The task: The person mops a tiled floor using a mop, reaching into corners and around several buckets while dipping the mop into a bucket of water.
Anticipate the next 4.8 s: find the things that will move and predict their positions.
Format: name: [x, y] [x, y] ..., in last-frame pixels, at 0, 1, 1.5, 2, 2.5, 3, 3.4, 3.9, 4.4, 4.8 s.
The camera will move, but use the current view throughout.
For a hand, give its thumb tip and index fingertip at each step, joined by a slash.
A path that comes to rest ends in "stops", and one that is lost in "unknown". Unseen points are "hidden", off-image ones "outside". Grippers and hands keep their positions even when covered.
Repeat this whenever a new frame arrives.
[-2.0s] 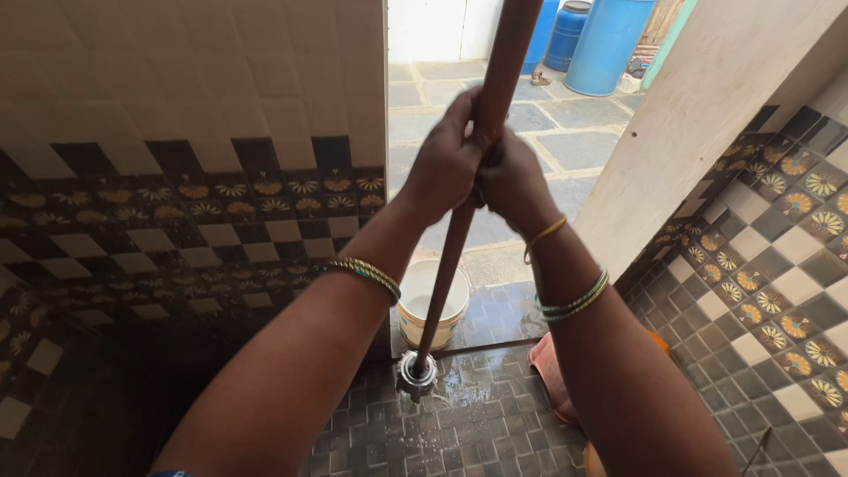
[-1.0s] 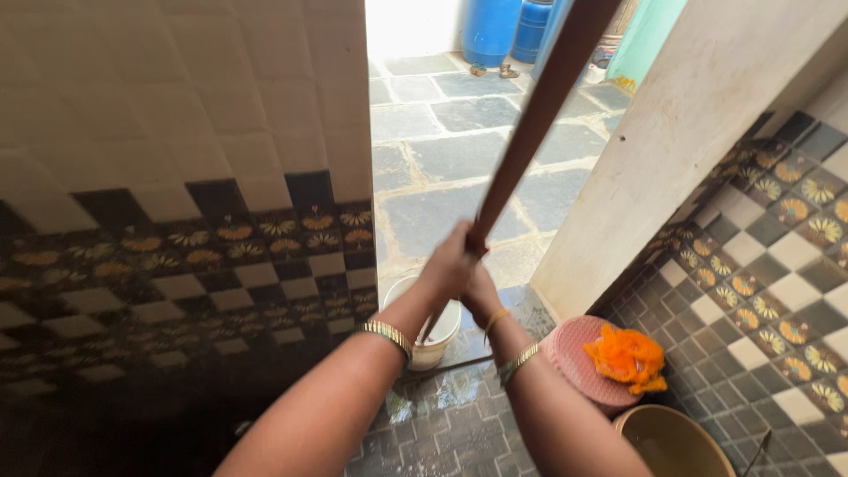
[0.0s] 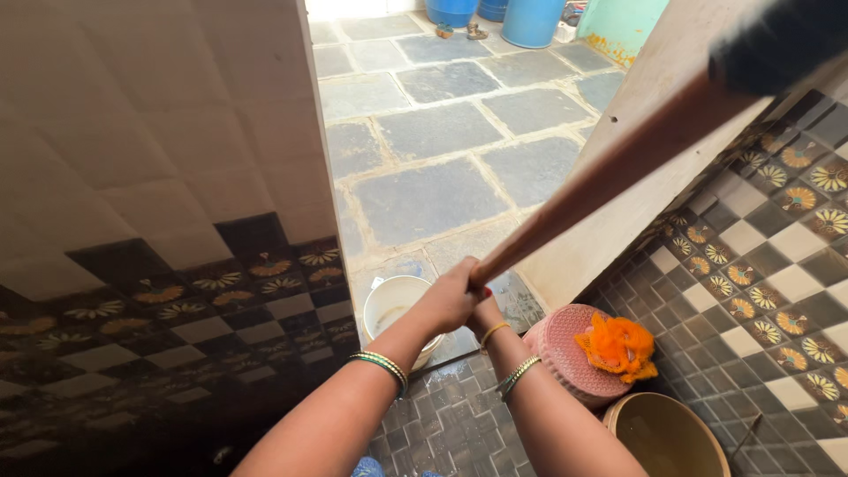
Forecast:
string mop with orange-brown handle: [474, 281] [475, 255] [477, 248] [456, 209] [455, 257] [463, 263] [458, 220] [464, 246] [452, 241] [455, 237]
left hand: [490, 289]/[480, 271] [485, 256]/[490, 247] [498, 245]/[488, 227] [497, 178]/[468, 156] [468, 245]/[465, 234] [477, 251]/[471, 228] [479, 184]/[480, 168] [509, 225]/[491, 213] [489, 221]/[473, 218] [487, 220]/[476, 221]
right hand: [454, 280]/[455, 281] [462, 253]/[456, 257] [462, 241]/[454, 244] [443, 205]/[448, 199] [448, 250]/[444, 249] [442, 263]/[444, 259] [436, 224]/[442, 220] [425, 267]/[431, 253] [411, 263]/[422, 258] [422, 256]/[436, 249]

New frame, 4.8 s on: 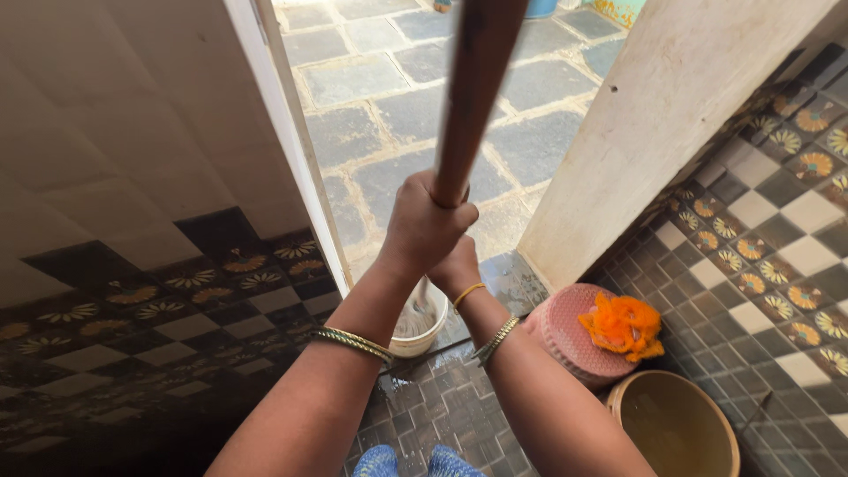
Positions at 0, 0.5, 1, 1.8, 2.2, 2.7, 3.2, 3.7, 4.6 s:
string mop with orange-brown handle: [441, 225] [439, 224] [410, 245] [323, 314] [282, 329] outside outside outside outside
left hand: [470, 208]/[459, 209] [468, 206]/[454, 205] [447, 236]/[431, 249] [347, 324]/[345, 325] [273, 368]/[262, 367] outside unknown
right hand: [411, 245]/[426, 238] [419, 266]/[424, 261] [401, 286]/[405, 278] [360, 347]/[363, 322] [358, 338]/[373, 318] [298, 405]/[302, 384] outside outside outside

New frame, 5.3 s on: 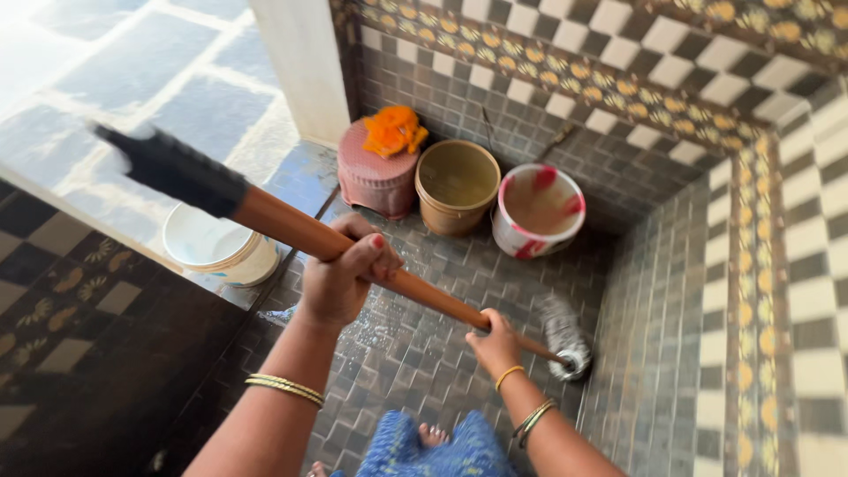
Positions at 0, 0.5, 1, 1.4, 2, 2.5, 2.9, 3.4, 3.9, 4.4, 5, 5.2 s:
string mop with orange-brown handle: [444, 303] [295, 324] [39, 364] [236, 343] [378, 344] [161, 350] [139, 342] [402, 368] [321, 348] [107, 368] [243, 360] [327, 377]
left hand: [376, 238]/[370, 249] [71, 357]/[77, 370] outside outside [266, 326]/[262, 331] outside outside [299, 420]/[298, 405] [207, 426]/[191, 414] outside outside/[12, 415] [186, 428]/[184, 411]
right hand: [467, 332]/[480, 313] [361, 320]/[373, 301] [142, 359]/[165, 336] [301, 357]/[314, 337] [415, 353]/[424, 343] [228, 333]/[228, 306] [202, 340]/[213, 315] [435, 368]/[444, 349] [374, 340]/[377, 321] [168, 357]/[167, 333] [310, 360]/[315, 340] [379, 374]/[382, 357]

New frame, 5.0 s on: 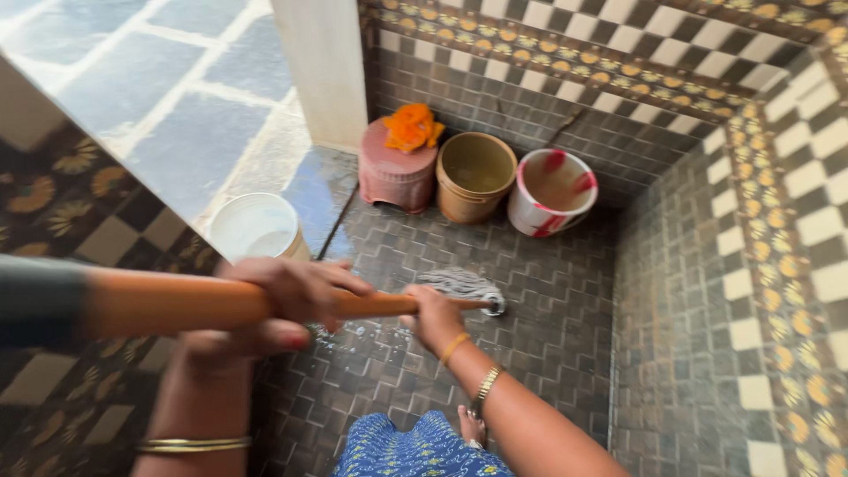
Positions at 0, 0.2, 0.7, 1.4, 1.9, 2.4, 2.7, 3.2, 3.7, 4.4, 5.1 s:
string mop with orange-brown handle: [384, 305] [441, 319] [325, 307] [273, 307] [475, 318] [551, 236] [579, 205] [585, 176] [611, 197] [597, 211] [586, 200]
left hand: [295, 339]/[288, 331] [394, 345]/[381, 335] [245, 379]/[222, 377] [129, 350]/[140, 337] [438, 336]/[442, 320] [571, 246]/[548, 238] [583, 208]/[586, 195] [581, 44]/[567, 76] [643, 207]/[642, 191] [614, 243]/[611, 224] [628, 168]/[603, 176]
right hand: [402, 318]/[404, 299] [457, 326]/[458, 310] [358, 287]/[354, 279] [301, 314]/[299, 299] [471, 331]/[487, 317] [540, 252]/[543, 244] [560, 227]/[567, 217] [556, 221]/[553, 220] [590, 213]/[596, 204] [579, 221]/[585, 212] [555, 234]/[556, 230]

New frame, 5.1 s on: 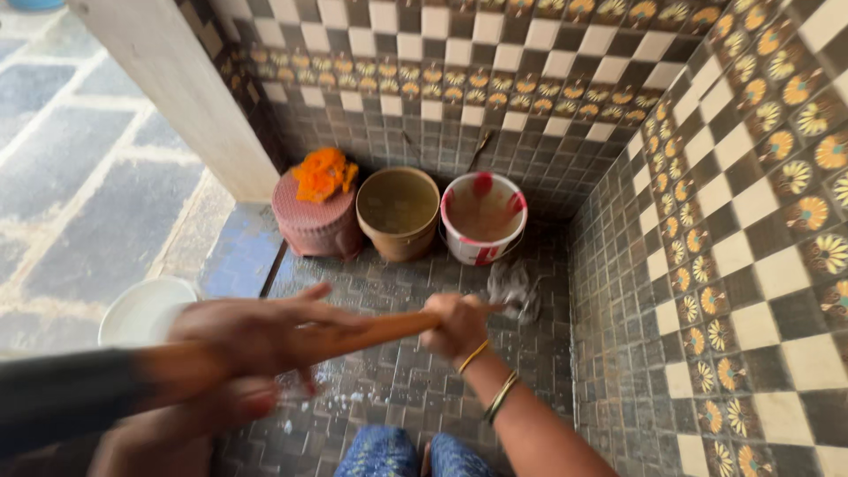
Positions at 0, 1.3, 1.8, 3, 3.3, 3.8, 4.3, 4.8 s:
string mop with orange-brown handle: [400, 325] outside outside outside [266, 440] [185, 459] [194, 449] [183, 458]
left hand: [261, 411]/[260, 401] outside outside outside outside outside outside outside
right hand: [426, 328]/[429, 321] [336, 419]/[338, 410] [173, 433]/[173, 421] [266, 425]/[258, 414] [341, 378]/[334, 371] [293, 410]/[289, 395] [294, 394]/[292, 373] [278, 382]/[273, 373]

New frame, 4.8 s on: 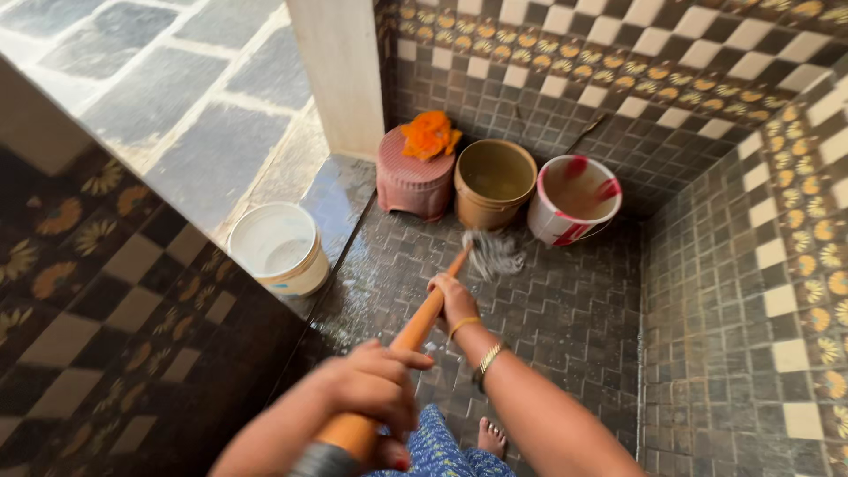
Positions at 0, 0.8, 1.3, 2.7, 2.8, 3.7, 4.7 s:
string mop with orange-brown handle: [423, 318] [324, 346] [508, 389] [348, 360] [411, 364] [332, 368] [364, 392]
left hand: [386, 458]/[372, 439] outside [502, 431]/[495, 408] [247, 380]/[246, 377] [343, 373]/[342, 366] [243, 474]/[239, 470] [242, 429]/[239, 431]
right hand: [430, 297]/[427, 288] [342, 344]/[346, 327] [512, 388]/[517, 377] [369, 373]/[367, 343] [430, 384]/[435, 355] [361, 354]/[364, 330] [389, 401]/[402, 386]

